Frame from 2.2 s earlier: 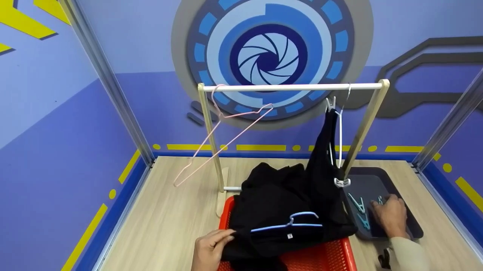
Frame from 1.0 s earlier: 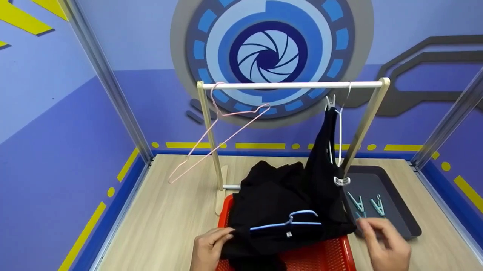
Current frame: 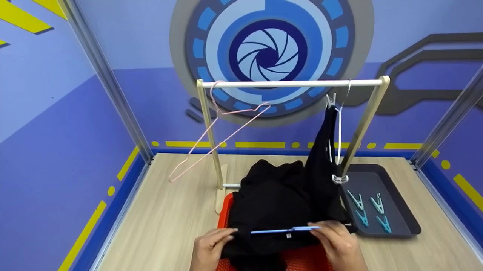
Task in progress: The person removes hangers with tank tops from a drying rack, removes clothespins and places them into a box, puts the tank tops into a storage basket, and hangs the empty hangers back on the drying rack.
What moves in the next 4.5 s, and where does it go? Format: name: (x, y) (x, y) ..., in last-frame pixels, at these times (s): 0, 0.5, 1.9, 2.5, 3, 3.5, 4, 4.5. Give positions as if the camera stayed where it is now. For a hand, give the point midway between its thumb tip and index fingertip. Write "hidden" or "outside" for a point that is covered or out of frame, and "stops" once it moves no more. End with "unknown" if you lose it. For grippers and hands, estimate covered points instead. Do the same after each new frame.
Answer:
blue wire hanger: (291, 230) (294, 228) (307, 225) (308, 225) (308, 221) (304, 225) (300, 229) (297, 226)
left hand: (237, 234) (238, 231) (227, 229) (224, 226) (224, 226) (240, 231) (239, 229) (252, 233)
right hand: (314, 233) (318, 233) (333, 230) (339, 231) (342, 231) (336, 231) (329, 234) (323, 228)

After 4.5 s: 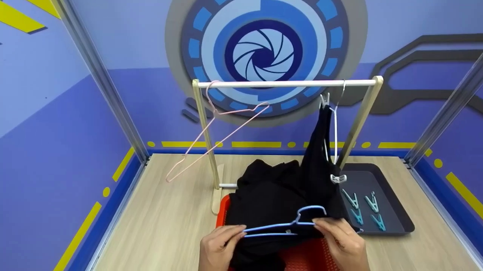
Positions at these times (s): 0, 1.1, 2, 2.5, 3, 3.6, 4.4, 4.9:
blue wire hanger: (293, 224) (287, 228) (264, 224) (239, 214) (227, 197) (213, 187) (220, 194) (219, 194)
black tank top: (272, 213) (272, 215) (271, 215) (271, 216) (270, 217) (268, 219) (266, 222) (265, 223)
left hand: (248, 232) (239, 234) (217, 232) (192, 234) (193, 231) (200, 230) (212, 234) (212, 234)
right hand: (318, 226) (327, 233) (342, 231) (340, 234) (325, 244) (313, 253) (299, 252) (280, 237)

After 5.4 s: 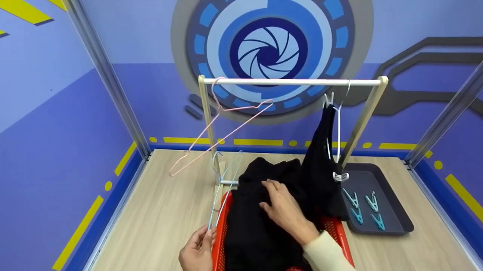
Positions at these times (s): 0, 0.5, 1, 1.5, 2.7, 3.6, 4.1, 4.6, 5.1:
black tank top: (264, 218) (264, 218) (261, 218) (260, 215) (261, 222) (260, 222) (256, 229) (255, 233) (257, 234)
right hand: (265, 194) (271, 192) (273, 186) (279, 181) (260, 191) (269, 181) (261, 223) (254, 219) (252, 196)

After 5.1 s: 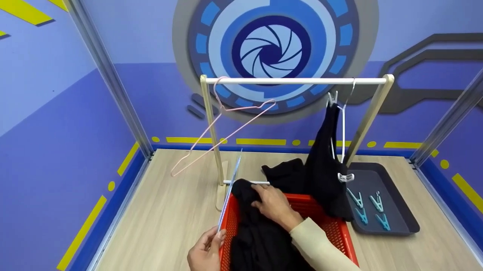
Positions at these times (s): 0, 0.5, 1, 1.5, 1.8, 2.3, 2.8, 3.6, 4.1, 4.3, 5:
blue wire hanger: (230, 188) (230, 189) (230, 188) (231, 188) (231, 188) (231, 188) (233, 186) (238, 181) (239, 167) (240, 159) (244, 134)
black tank top: (260, 235) (261, 236) (263, 244) (264, 242) (264, 242) (281, 240) stops
left hand: (223, 231) (222, 231) (223, 231) (224, 231) (225, 231) (223, 230) (222, 229) (222, 225) (220, 209) (220, 202) (221, 176)
right hand: (255, 196) (259, 192) (258, 223) (261, 222) (271, 223) (302, 230) (341, 234) (348, 238) stops

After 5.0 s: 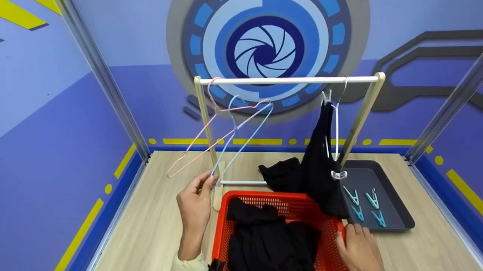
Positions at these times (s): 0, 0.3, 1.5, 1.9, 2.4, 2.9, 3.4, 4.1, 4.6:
blue wire hanger: (239, 134) (238, 125) (238, 122) (239, 121) (238, 128) stops
left hand: (216, 177) (215, 164) (218, 154) (215, 153) (253, 162) (301, 171) (336, 181) (309, 179) (298, 171)

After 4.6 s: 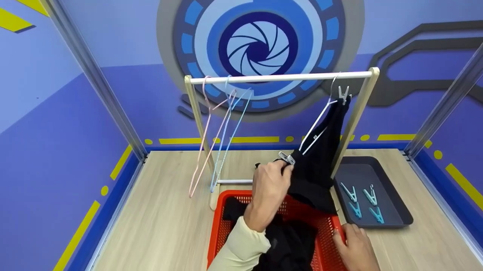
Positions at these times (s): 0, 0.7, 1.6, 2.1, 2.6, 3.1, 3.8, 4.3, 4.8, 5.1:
white hanger with clipped black tank top: (315, 156) (308, 156) (299, 153) (291, 159) (281, 171) (273, 183) (272, 189) (271, 192) (270, 194) (271, 197)
left hand: (293, 170) (278, 157) (258, 157) (247, 173) (235, 188) (224, 200) (222, 207) (220, 210) (219, 213) (220, 216)

